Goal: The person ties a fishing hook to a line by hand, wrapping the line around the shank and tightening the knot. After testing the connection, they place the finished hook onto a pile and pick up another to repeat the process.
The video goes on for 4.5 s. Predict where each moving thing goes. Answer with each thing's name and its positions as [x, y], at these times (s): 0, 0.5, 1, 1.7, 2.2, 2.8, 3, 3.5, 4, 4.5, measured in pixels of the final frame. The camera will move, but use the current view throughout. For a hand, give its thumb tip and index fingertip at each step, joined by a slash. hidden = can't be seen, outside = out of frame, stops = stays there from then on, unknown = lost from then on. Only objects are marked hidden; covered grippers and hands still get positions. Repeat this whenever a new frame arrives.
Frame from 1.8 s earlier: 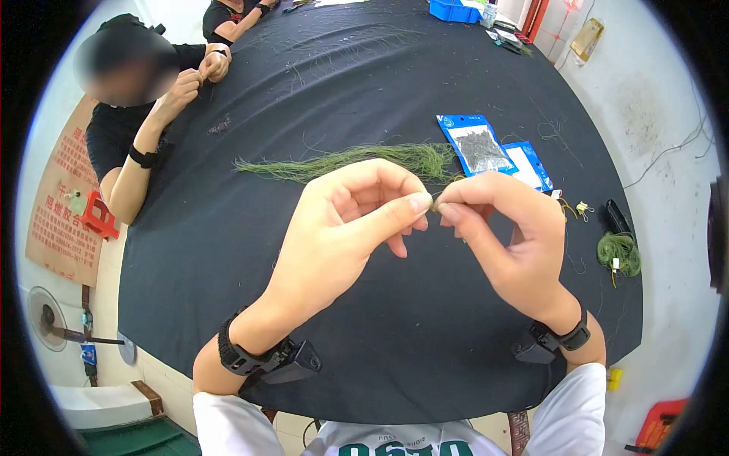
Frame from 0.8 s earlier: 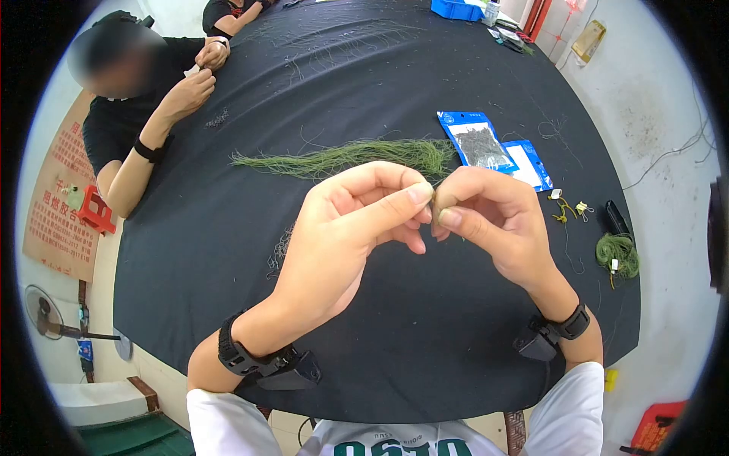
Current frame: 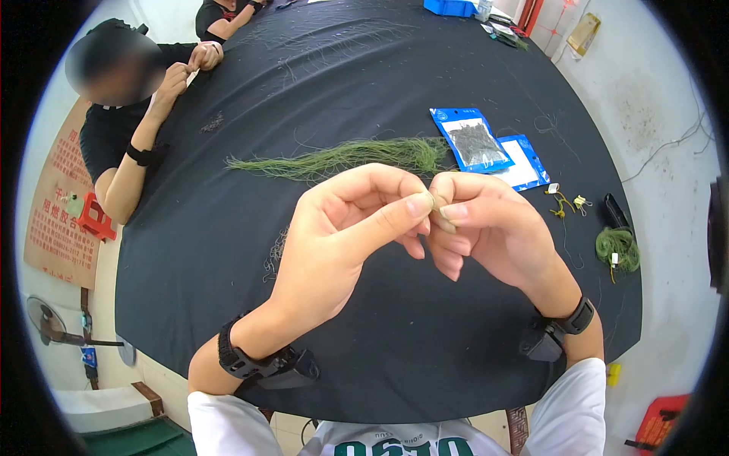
single green fishing line: [436, 209] [425, 189] [422, 201] [426, 197] [415, 194] [415, 189] [417, 186] [415, 189] [420, 194] [423, 193]
left hand: [413, 197]/[424, 194] [404, 186]/[416, 185] [396, 177]/[414, 185] [405, 182]/[419, 186] [396, 177]/[410, 181] [401, 182]/[411, 183] [404, 183]/[414, 184] [398, 181]/[412, 189] [399, 182]/[414, 189] [409, 193]/[411, 187]
right hand: [456, 197]/[443, 225] [459, 190]/[439, 181] [437, 211]/[436, 203] [445, 205]/[439, 195] [431, 201]/[423, 192] [431, 197]/[428, 179] [438, 199]/[429, 184] [436, 211]/[418, 182] [437, 210]/[433, 201] [439, 200]/[436, 190]

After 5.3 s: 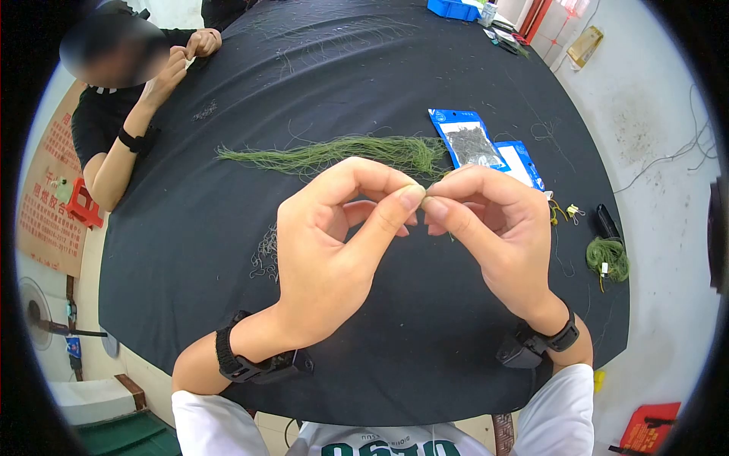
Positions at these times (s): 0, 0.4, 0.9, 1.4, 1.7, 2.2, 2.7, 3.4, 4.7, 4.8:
single green fishing line: [425, 196] [435, 196] [433, 204] [440, 204] [442, 205] [429, 191] [430, 193] [431, 191] [439, 198] [441, 197]
left hand: [412, 196]/[414, 187] [421, 202]/[422, 188] [420, 203]/[423, 193] [419, 208]/[421, 197] [413, 209]/[421, 196] [411, 197]/[415, 187] [404, 199]/[412, 187] [408, 191]/[410, 185] [414, 215]/[421, 194] [414, 214]/[418, 196]
right hand: [436, 206]/[425, 202] [448, 201]/[437, 200] [447, 204]/[434, 209] [450, 204]/[439, 206] [450, 206]/[442, 208] [448, 205]/[432, 203] [442, 203]/[428, 198] [447, 197]/[432, 167] [454, 195]/[447, 199] [456, 196]/[448, 198]

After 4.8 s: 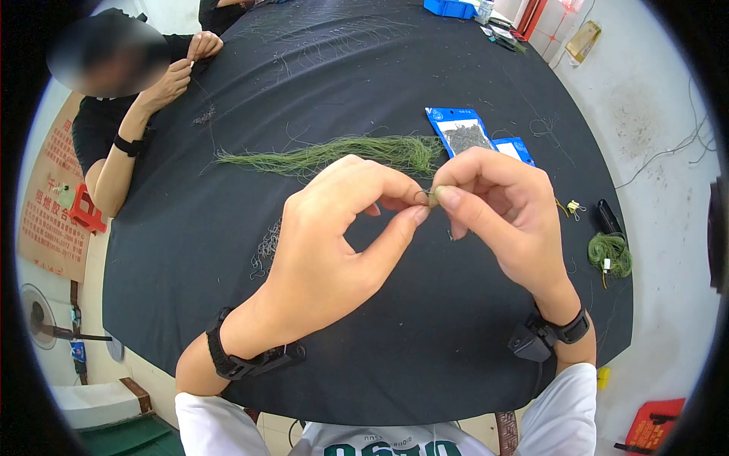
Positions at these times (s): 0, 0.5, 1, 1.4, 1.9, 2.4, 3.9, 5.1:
single green fishing line: [433, 197] [431, 202] [439, 193] [430, 199] [430, 214] [422, 236] [362, 207] [323, 222]
left hand: [407, 215]/[411, 197] [392, 195]/[401, 184] [399, 208]/[407, 190] [404, 205]/[411, 190] [397, 217]/[400, 208] [407, 240]/[402, 230] [304, 204]/[308, 203] [303, 232]/[313, 231]
right hand: [448, 196]/[441, 198] [450, 205]/[434, 205] [459, 192]/[439, 197] [453, 192]/[432, 203] [436, 214]/[426, 217] [435, 238]/[430, 240] [320, 269]/[322, 262] [334, 237]/[331, 230]

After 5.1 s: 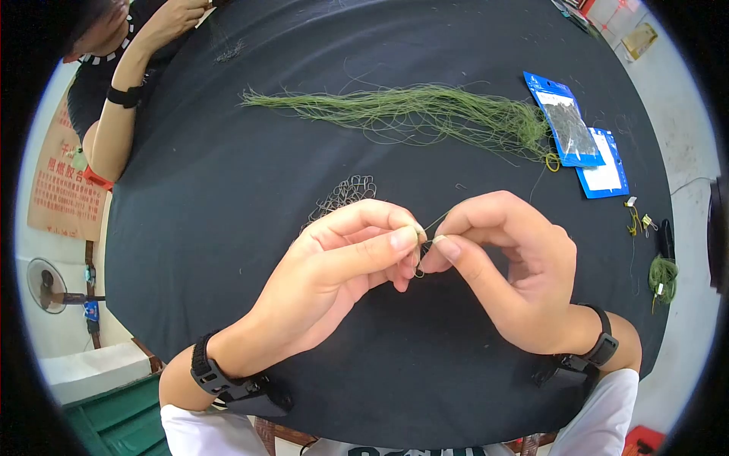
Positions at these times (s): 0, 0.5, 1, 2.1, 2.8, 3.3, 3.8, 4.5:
single green fishing line: [437, 220] [448, 225] [444, 230] [445, 227] [445, 225] [450, 202] stops
small metal fishing hook: [428, 242] [428, 245] [425, 242] [422, 244] [420, 244] [431, 242] [417, 243] [413, 245]

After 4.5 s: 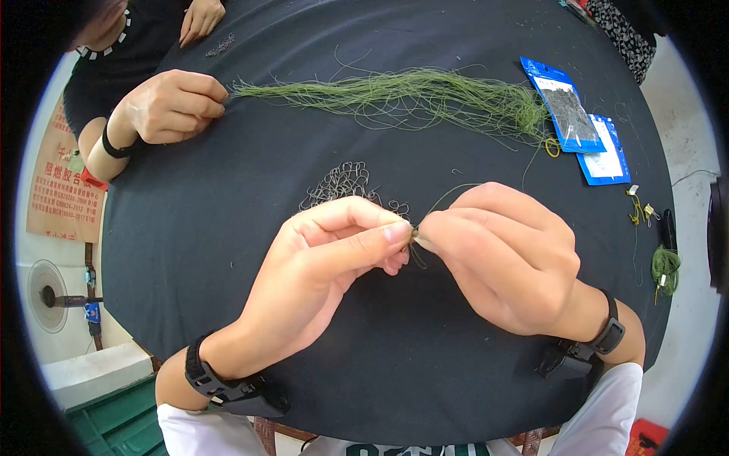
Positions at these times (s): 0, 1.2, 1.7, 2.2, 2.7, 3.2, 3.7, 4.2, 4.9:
single green fishing line: [458, 187] [441, 188] [435, 187] [435, 192] [425, 194] [430, 204] [412, 216] [413, 213] [416, 197]
small metal fishing hook: [415, 233] [410, 255] [415, 239] [410, 251] [411, 245] [402, 260] [384, 273] stops
left hand: [392, 228]/[407, 228] [378, 213]/[393, 217] [372, 204]/[388, 203] [374, 208]/[390, 210] [372, 207]/[387, 209] [384, 214]/[391, 213] [390, 221]/[397, 215] [388, 220]/[395, 218] [379, 212]/[394, 217]
right hand: [442, 235]/[440, 221] [435, 258]/[423, 244] [429, 238]/[422, 230] [427, 250]/[419, 243] [431, 238]/[419, 239] [420, 263]/[412, 261] [427, 239]/[415, 236] [429, 237]/[418, 233] [414, 243]/[401, 246]

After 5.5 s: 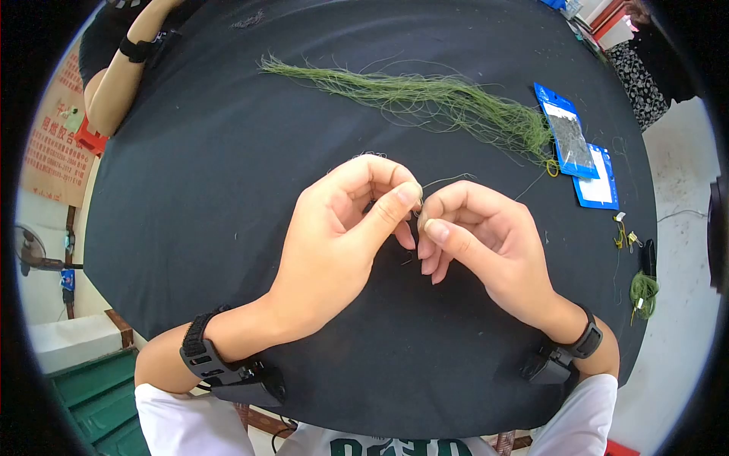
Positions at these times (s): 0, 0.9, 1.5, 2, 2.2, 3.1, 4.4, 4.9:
single green fishing line: [447, 179] [444, 153] [455, 172] [456, 170] [459, 168] [445, 204] [452, 177] [448, 181]
left hand: [409, 189]/[415, 196] [410, 183]/[423, 201] [425, 194]/[437, 211] [421, 188]/[434, 208] [421, 186]/[433, 202] [437, 205]/[440, 204] [436, 207]/[439, 212] [436, 212]/[435, 217]
right hand: [435, 225]/[421, 226] [448, 207]/[431, 228] [459, 213]/[444, 229] [464, 199]/[447, 220] [463, 198]/[445, 221] [451, 225]/[452, 231] [450, 216]/[460, 223] [453, 220]/[472, 240]

